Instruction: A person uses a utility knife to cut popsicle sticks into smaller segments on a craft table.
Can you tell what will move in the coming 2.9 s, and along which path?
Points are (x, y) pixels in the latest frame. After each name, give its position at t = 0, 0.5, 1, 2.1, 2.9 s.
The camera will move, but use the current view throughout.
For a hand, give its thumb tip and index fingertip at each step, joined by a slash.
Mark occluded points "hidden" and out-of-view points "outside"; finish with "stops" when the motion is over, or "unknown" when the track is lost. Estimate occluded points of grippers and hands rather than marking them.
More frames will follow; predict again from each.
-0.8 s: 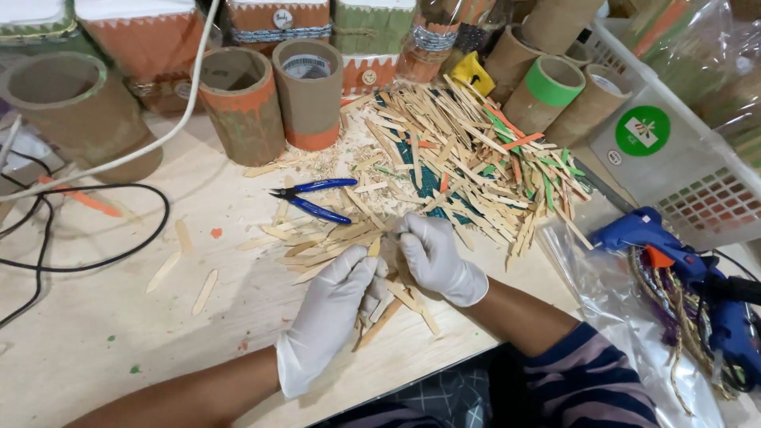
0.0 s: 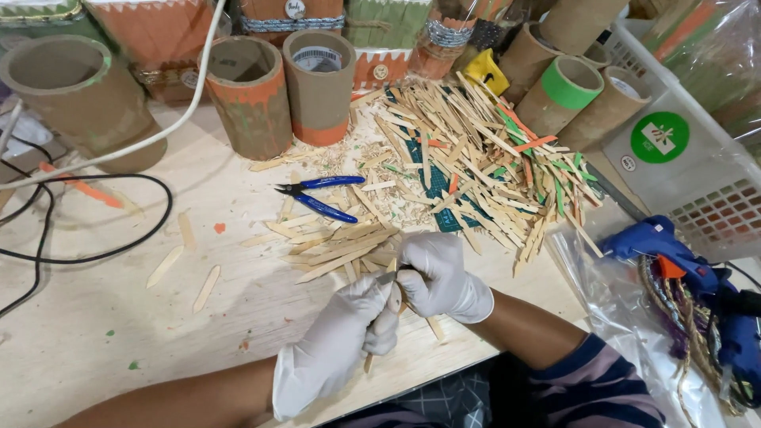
wooden popsicle stick: (380, 311) (379, 264) (381, 283) (384, 283) (385, 268)
utility knife: (398, 271) (417, 226) (394, 259) (398, 266) (426, 214)
left hand: (391, 279)/(392, 307) (378, 267)/(384, 285) (386, 270)/(393, 292) (387, 277)/(393, 295) (389, 273)/(405, 249)
right hand: (403, 276)/(408, 277) (424, 229)/(431, 249) (400, 260)/(408, 269) (402, 268)/(404, 271) (436, 218)/(421, 225)

